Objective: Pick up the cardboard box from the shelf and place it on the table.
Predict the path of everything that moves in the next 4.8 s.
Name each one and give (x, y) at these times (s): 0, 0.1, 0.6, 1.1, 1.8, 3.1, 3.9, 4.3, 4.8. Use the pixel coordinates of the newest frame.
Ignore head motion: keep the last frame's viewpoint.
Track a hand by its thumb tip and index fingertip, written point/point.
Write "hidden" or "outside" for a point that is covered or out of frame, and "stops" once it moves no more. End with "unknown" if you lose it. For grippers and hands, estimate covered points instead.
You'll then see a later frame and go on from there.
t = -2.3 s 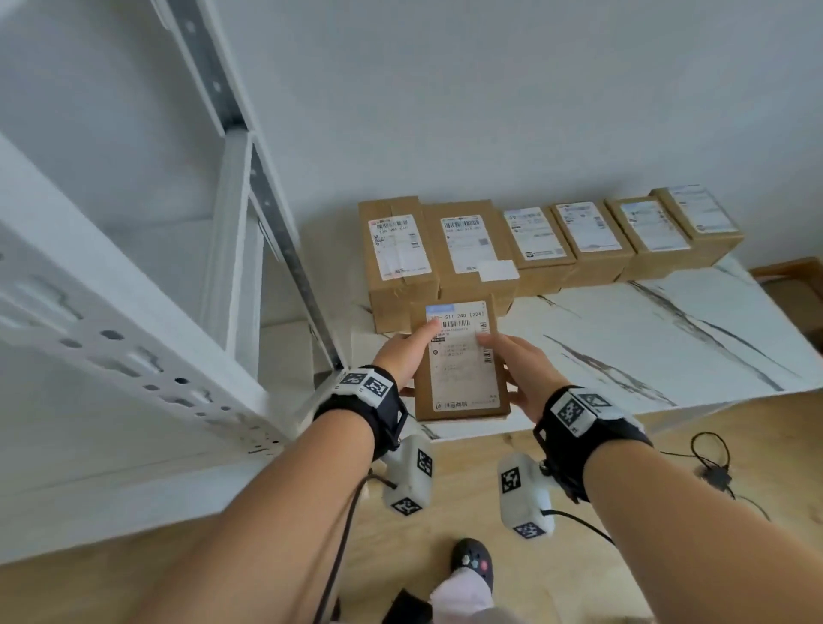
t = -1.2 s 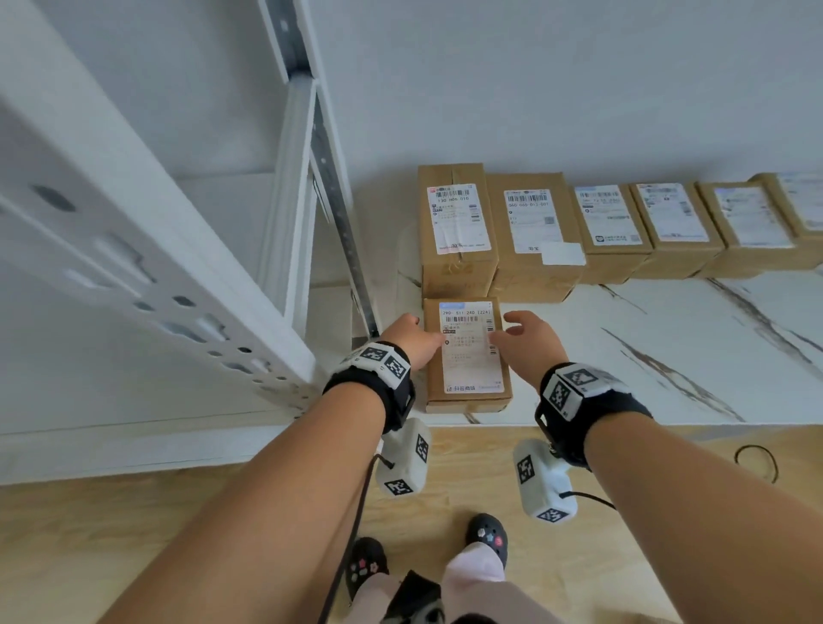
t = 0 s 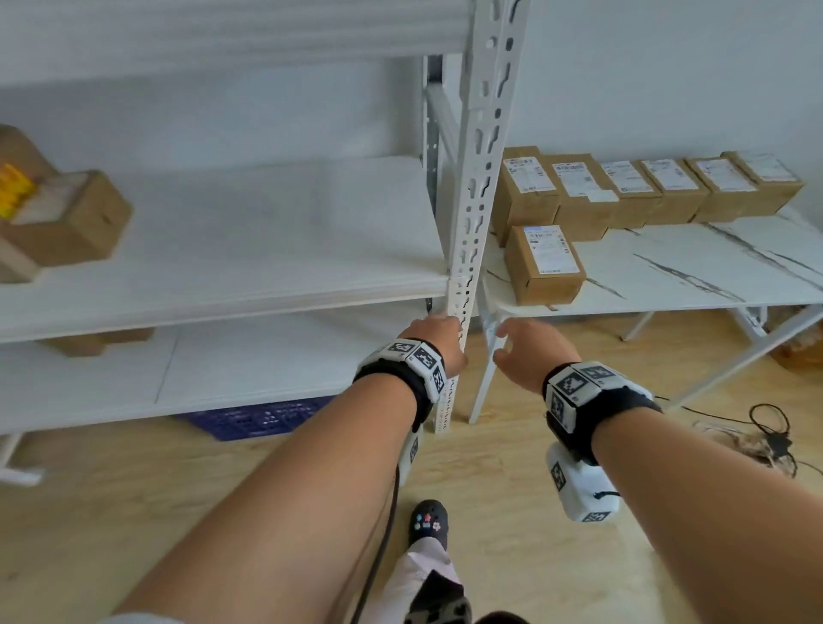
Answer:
left hand: (459, 352)/(456, 331) (433, 360)/(430, 335) (168, 369)/(178, 334) outside outside outside outside outside outside
right hand: (501, 346)/(494, 327) (469, 355)/(465, 336) (205, 349)/(214, 337) outside outside outside outside outside outside

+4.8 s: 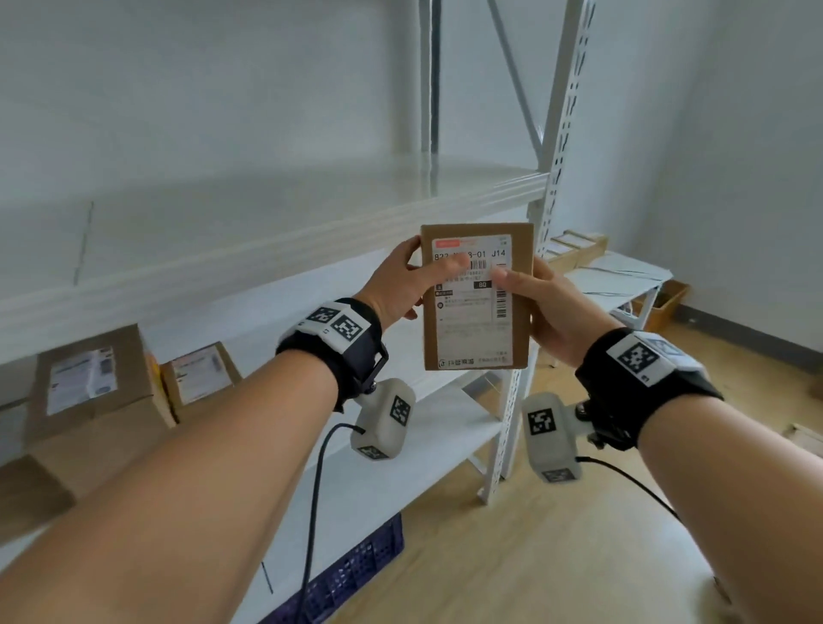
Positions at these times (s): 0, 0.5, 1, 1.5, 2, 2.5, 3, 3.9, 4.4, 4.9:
cardboard box with red-marked J14 label: (477, 296) (597, 329) (621, 293) (619, 263) (583, 261) (560, 284) (558, 292) stops
left hand: (469, 250)/(441, 246) (602, 312)/(563, 299) (626, 275)/(596, 272) (615, 247)/(589, 249) (581, 249)/(563, 264) (555, 284)/(526, 273) (555, 289)/(532, 280) (562, 290)/(550, 283) (577, 318)/(561, 312) (521, 367)/(502, 366)
right hand: (483, 275)/(485, 256) (612, 312)/(604, 298) (634, 278)/(627, 274) (624, 255)/(621, 259) (589, 249)/(585, 258) (567, 266)/(562, 286) (562, 285)/(562, 294) (581, 278)/(573, 273) (586, 307)/(574, 307) (530, 350)/(518, 352)

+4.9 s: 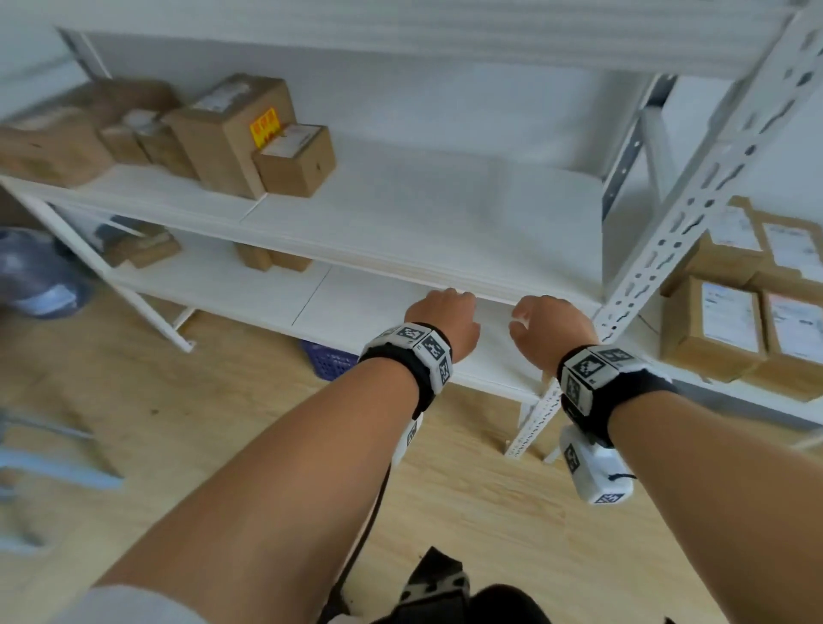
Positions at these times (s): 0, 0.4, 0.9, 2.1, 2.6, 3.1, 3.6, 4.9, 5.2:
cardboard box with white barcode label: hidden hidden outside outside outside outside outside (594, 227) (754, 339)
left hand: (473, 318)/(470, 305) (271, 273)/(278, 257) (112, 180)/(126, 164) outside outside outside outside (595, 102)/(652, 185) (796, 250)/(806, 278)
right hand: (516, 318)/(515, 313) (316, 271)/(321, 265) (145, 170)/(151, 171) outside outside outside outside (607, 185)/(620, 213) (799, 312)/(795, 332)

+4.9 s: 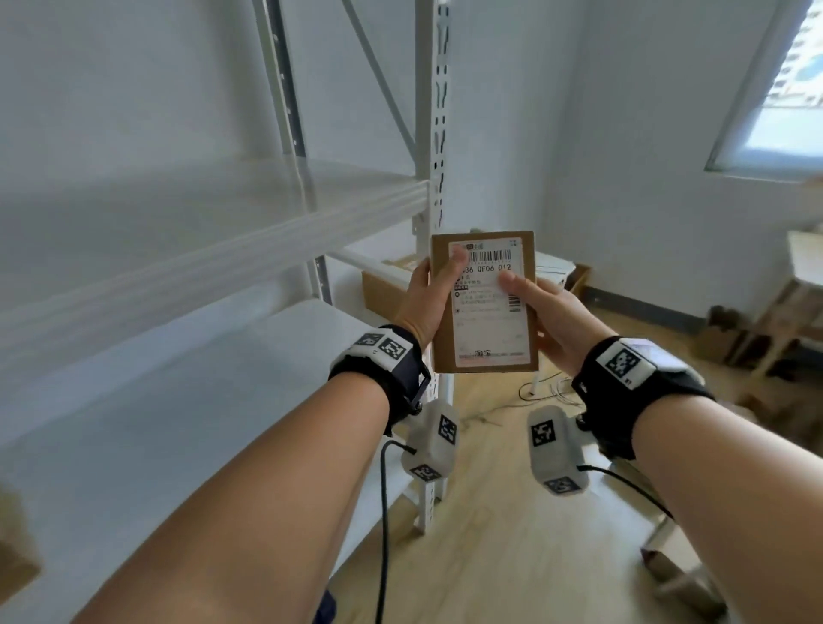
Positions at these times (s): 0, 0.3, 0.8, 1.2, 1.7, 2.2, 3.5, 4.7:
cardboard box with white barcode label: (484, 302) (527, 302) (544, 288) (551, 269) (522, 265) (491, 276) (501, 265) hidden
left hand: (484, 245)/(471, 269) (520, 260)/(509, 269) (539, 253)/(530, 264) (549, 240)/(538, 255) (511, 250)/(502, 261) (480, 268)/(458, 275) (488, 294)/(471, 292) (389, 538)/(353, 543)
right hand: (495, 277)/(493, 287) (537, 279)/(533, 288) (552, 267)/(551, 279) (555, 251)/(552, 263) (523, 248)/(521, 263) (487, 264)/(489, 280) (497, 278)/(485, 281) (375, 505)/(358, 510)

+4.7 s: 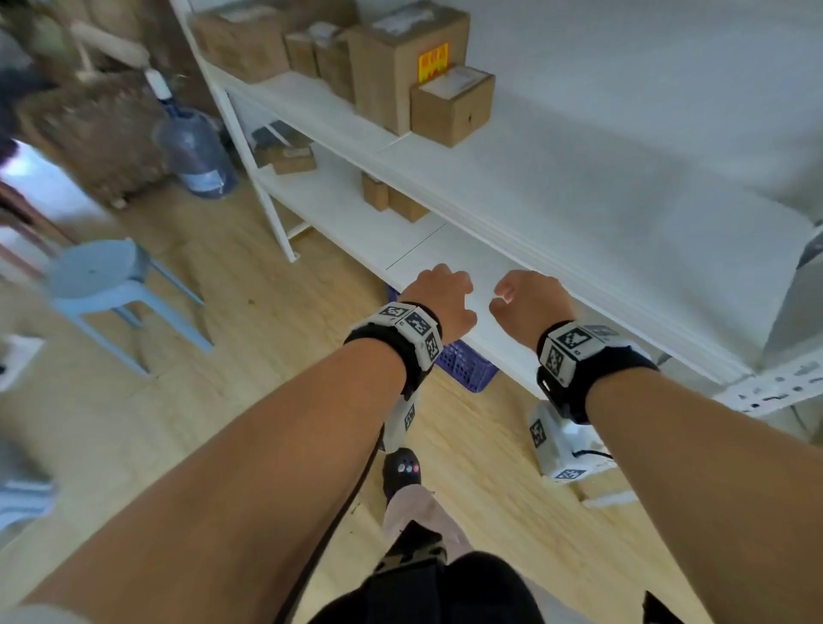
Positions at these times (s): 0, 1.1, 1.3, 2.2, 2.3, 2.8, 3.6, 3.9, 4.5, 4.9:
cardboard box with torn label patches: hidden outside outside outside outside outside outside outside outside (393, 104)
left hand: (471, 310)/(468, 287) (220, 31)/(227, 17) outside outside outside outside outside outside outside outside/(451, 58)
right hand: (497, 295)/(495, 288) (248, 33)/(255, 40) outside outside outside outside outside outside outside (374, 46)/(430, 101)

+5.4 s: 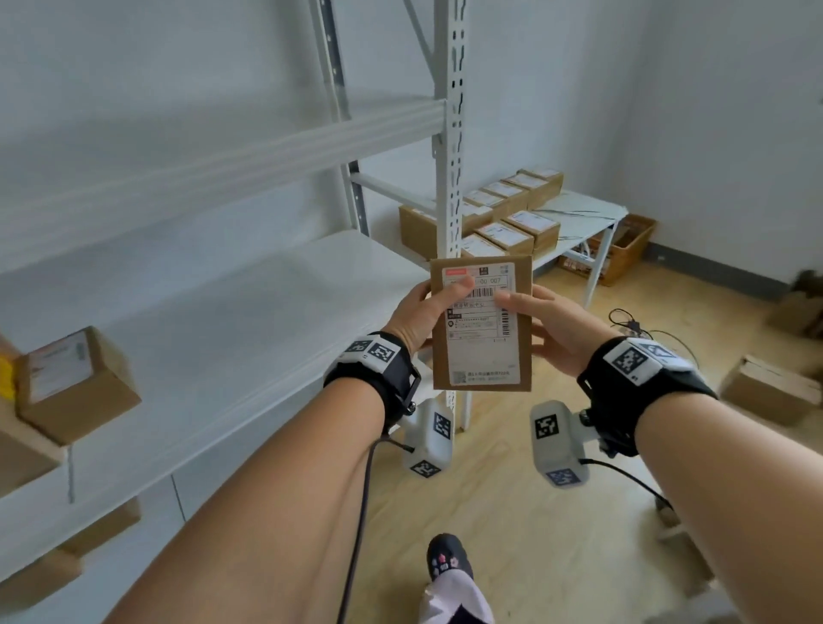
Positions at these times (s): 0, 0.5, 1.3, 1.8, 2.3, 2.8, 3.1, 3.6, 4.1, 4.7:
cardboard box with torn label patches: (481, 323) (541, 250) (593, 200) (589, 187) (554, 205) (550, 212) (554, 209) (560, 200) (560, 200) hidden
left hand: (475, 276)/(464, 287) (541, 215)/(531, 235) (589, 170)/(574, 199) (574, 170)/(567, 188) (534, 205)/(520, 200) (538, 210)/(521, 206) (540, 210)/(522, 207) (537, 204)/(526, 201) (532, 229)/(527, 231) (517, 323)/(522, 325)
right hand: (489, 301)/(487, 295) (551, 231)/(547, 241) (600, 185)/(596, 200) (592, 180)/(589, 187) (554, 197)/(553, 207) (545, 204)/(546, 217) (548, 206)/(551, 210) (556, 191)/(548, 193) (541, 211)/(536, 220) (509, 290)/(519, 298)

